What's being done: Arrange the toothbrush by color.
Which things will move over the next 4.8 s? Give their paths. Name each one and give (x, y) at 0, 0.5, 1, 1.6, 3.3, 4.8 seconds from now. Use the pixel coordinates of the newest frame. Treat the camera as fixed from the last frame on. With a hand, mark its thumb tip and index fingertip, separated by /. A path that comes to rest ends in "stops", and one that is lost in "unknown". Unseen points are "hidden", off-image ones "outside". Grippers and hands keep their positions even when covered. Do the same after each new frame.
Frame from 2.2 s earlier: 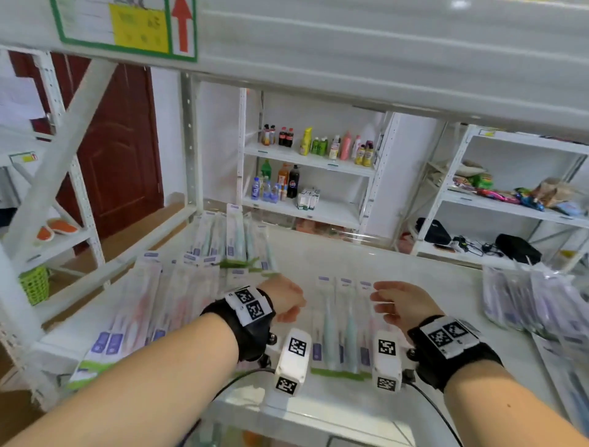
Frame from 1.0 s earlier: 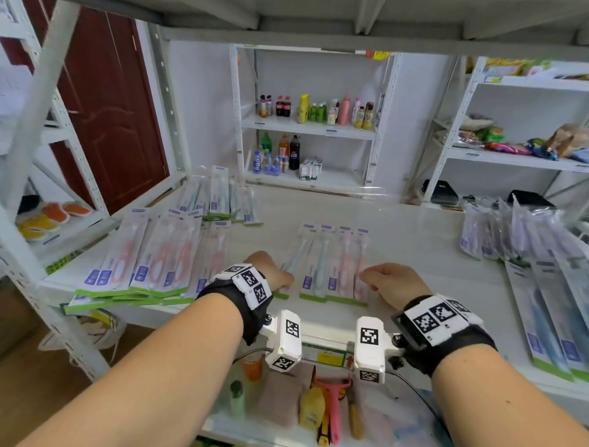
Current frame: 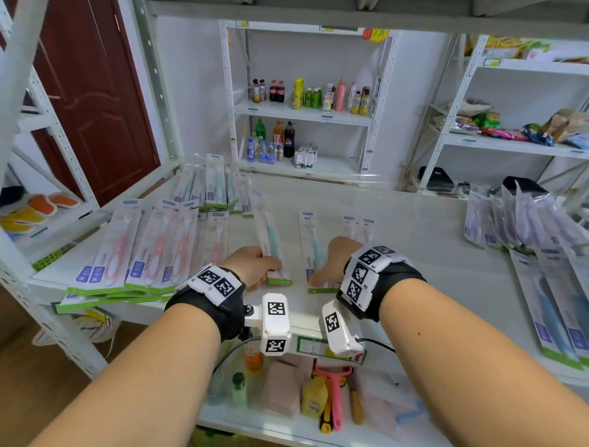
green toothbrush pack: (269, 238) (280, 231) (276, 201) (242, 196) (191, 175) hidden
green toothbrush pack: (314, 249) (306, 249) (306, 252) (294, 239) (246, 188) (246, 188)
pink toothbrush pack: (349, 230) (349, 230) (349, 230) (349, 230) (349, 230) (351, 246)
pink toothbrush pack: (367, 233) (367, 233) (367, 233) (367, 233) (367, 233) (387, 249)
left hand: (278, 261)/(275, 266) (277, 259)/(278, 260) (272, 231)/(268, 230) (241, 217)/(246, 211) (191, 191)/(191, 189) (367, 276)/(333, 264)
right hand: (309, 280)/(332, 272) (304, 271)/(330, 270) (307, 272)/(327, 267) (307, 271)/(326, 266) (317, 203)/(315, 198) (398, 287)/(420, 285)

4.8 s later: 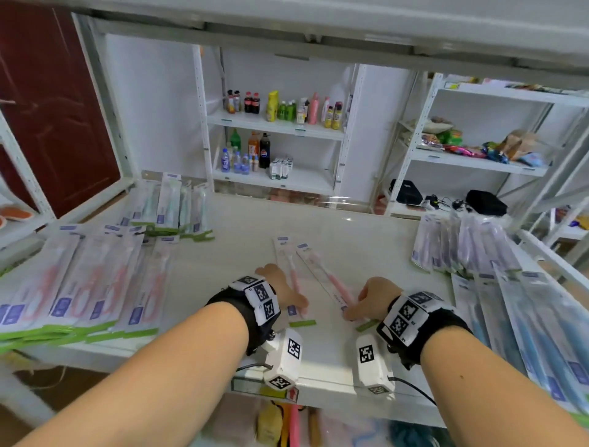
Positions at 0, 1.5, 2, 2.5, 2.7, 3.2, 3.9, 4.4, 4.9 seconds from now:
pink toothbrush pack: (291, 278) (144, 259) (24, 270) (30, 273) (26, 254) hidden hidden hidden hidden
pink toothbrush pack: (329, 279) (226, 272) (143, 276) (143, 282) (148, 281) stops
bunch of blue toothbrush packs: (525, 336) (525, 336) (525, 336) (525, 336) (525, 336) (525, 336) (483, 325) (489, 333) (415, 321)
left hand: (312, 306)/(281, 292) (137, 287)/(144, 292) (23, 285)/(38, 288) (22, 298)/(35, 283) (39, 279)/(49, 259) (294, 278)/(297, 268) (528, 344)/(494, 315) (532, 372)/(521, 352) (417, 357)/(417, 339)
right hand: (342, 317)/(363, 314) (252, 286)/(251, 292) (165, 291)/(166, 301) (145, 307)/(167, 286) (165, 288)/(181, 274) (384, 271)/(383, 264) outside (574, 381)/(576, 347) (459, 363)/(467, 329)

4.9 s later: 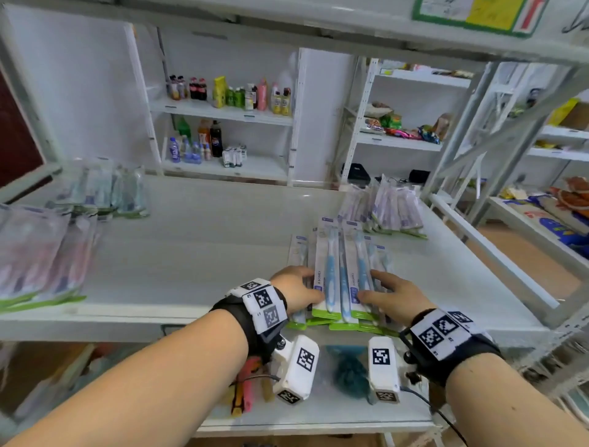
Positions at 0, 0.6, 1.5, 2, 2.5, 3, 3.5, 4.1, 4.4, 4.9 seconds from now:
bunch of blue toothbrush packs: (341, 275) (194, 257) (131, 254) stops
bunch of purple toothbrush packs: (382, 206) (382, 206) (382, 206) (382, 206) (387, 211) (368, 214) (314, 245) (283, 269) (281, 271) (299, 275)
purple toothbrush pack: hidden hidden hidden hidden hidden hidden hidden (311, 267) (317, 269) (408, 252)
left hand: (324, 291)/(327, 279) (141, 277)/(145, 270) (218, 209)/(215, 186) (350, 214)/(338, 213) (380, 207)/(360, 197) (369, 219)/(359, 218) (314, 255)/(305, 256) (272, 284)/(259, 259) (275, 284)/(256, 265) (268, 249)/(255, 256)
right hand: (357, 292)/(368, 268) (170, 272)/(197, 251) (293, 214)/(308, 205) (415, 208)/(430, 205) (403, 214)/(412, 203) (381, 225)/(385, 209) (327, 260)/(334, 237) (297, 287)/(317, 288) (318, 280)/(327, 278) (410, 265)/(412, 269)

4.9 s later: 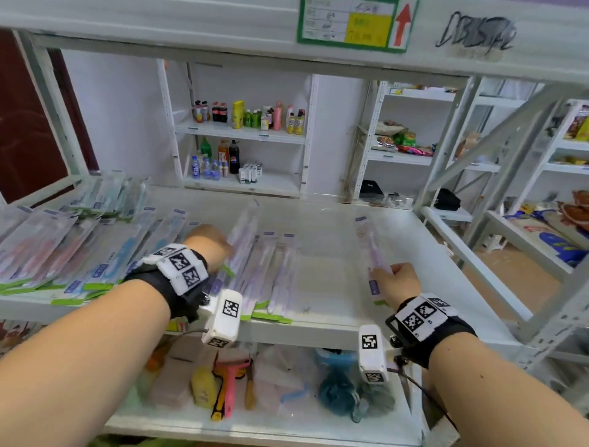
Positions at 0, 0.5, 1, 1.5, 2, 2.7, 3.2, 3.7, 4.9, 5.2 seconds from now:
purple toothbrush pack: (373, 258) (441, 290) (437, 301) (439, 296) (441, 294) (438, 292) (431, 274) stops
purple toothbrush pack: (239, 241) (406, 281) (425, 290) (417, 287) (419, 292) (417, 288) (422, 288) stops
purple toothbrush pack: hidden hidden hidden hidden hidden hidden hidden (284, 270) (326, 252) (383, 260)
purple toothbrush pack: hidden hidden hidden hidden hidden hidden (239, 253) (239, 253) (259, 228) (323, 239)
left hand: (231, 249)/(221, 255) (400, 296)/(403, 300) (413, 306)/(420, 306) (406, 302)/(396, 282) (417, 313)/(406, 290) (434, 329)/(421, 290) (303, 259)/(298, 247) (227, 269)/(217, 260) (252, 242)/(252, 245) (317, 252)/(321, 258)
right hand: (376, 271)/(381, 276) (447, 297)/(455, 298) (435, 313)/(428, 296) (440, 316)/(427, 294) (434, 315)/(428, 291) (439, 315)/(432, 289) (347, 266)/(348, 261) (272, 278)/(288, 286) (324, 253)/(335, 251) (382, 262)/(394, 256)

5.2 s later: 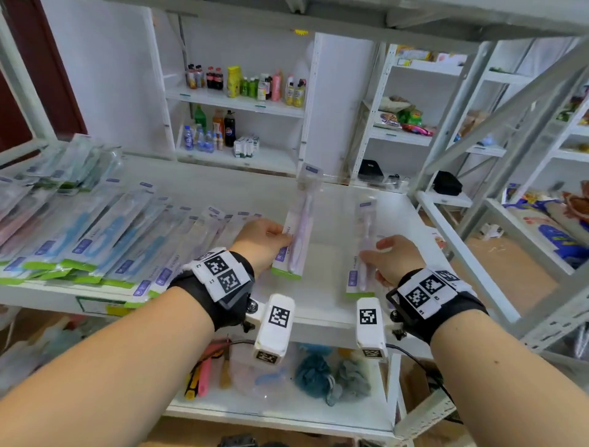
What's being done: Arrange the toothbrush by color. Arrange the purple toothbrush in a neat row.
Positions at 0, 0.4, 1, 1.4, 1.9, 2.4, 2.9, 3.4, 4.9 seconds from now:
purple toothbrush pack: (364, 249) (382, 262) (386, 279) (385, 279) (382, 281) (380, 275) stops
purple toothbrush pack: (298, 223) (335, 254) (373, 263) (375, 263) (377, 265) (385, 273) (393, 278) (409, 269) (247, 277)
left hand: (288, 238)/(291, 245) (321, 265)/(325, 269) (351, 278)/(362, 280) (349, 278)/(360, 278) (349, 279)/(358, 279) (358, 282)/(354, 262) (359, 288)/(347, 265) (397, 313)/(394, 277) (179, 269)/(170, 250)
right hand: (362, 251)/(376, 245) (384, 264)/(397, 257) (385, 279)/(397, 270) (384, 276)/(394, 269) (403, 276)/(405, 264) (406, 300)/(409, 274) (403, 307)/(405, 276) (402, 307)/(400, 280) (207, 266)/(235, 257)

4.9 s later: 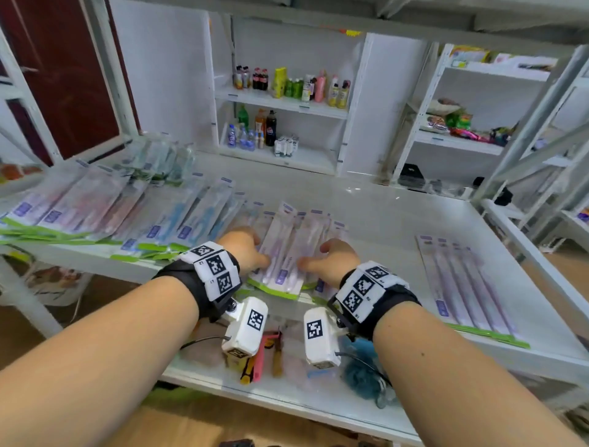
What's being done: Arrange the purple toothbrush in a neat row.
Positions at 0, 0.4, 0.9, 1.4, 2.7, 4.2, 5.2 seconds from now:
purple toothbrush pack: (305, 252) (308, 253) (355, 240) (426, 265) (424, 280) (444, 278) (444, 278)
purple toothbrush pack: (274, 244) (274, 244) (302, 214) (380, 232) (392, 250) (418, 280) (425, 257)
left hand: (269, 260)/(257, 242) (269, 260)/(259, 261) (297, 231)/(292, 239) (373, 254)/(368, 264) (383, 270)/(383, 279) (420, 295)/(408, 286) (454, 320)/(445, 276)
right hand: (295, 259)/(315, 253) (298, 264)/(311, 266) (355, 251)/(370, 240) (429, 274)/(439, 262) (430, 287)/(441, 281) (476, 294)/(480, 276) (472, 285)/(473, 267)

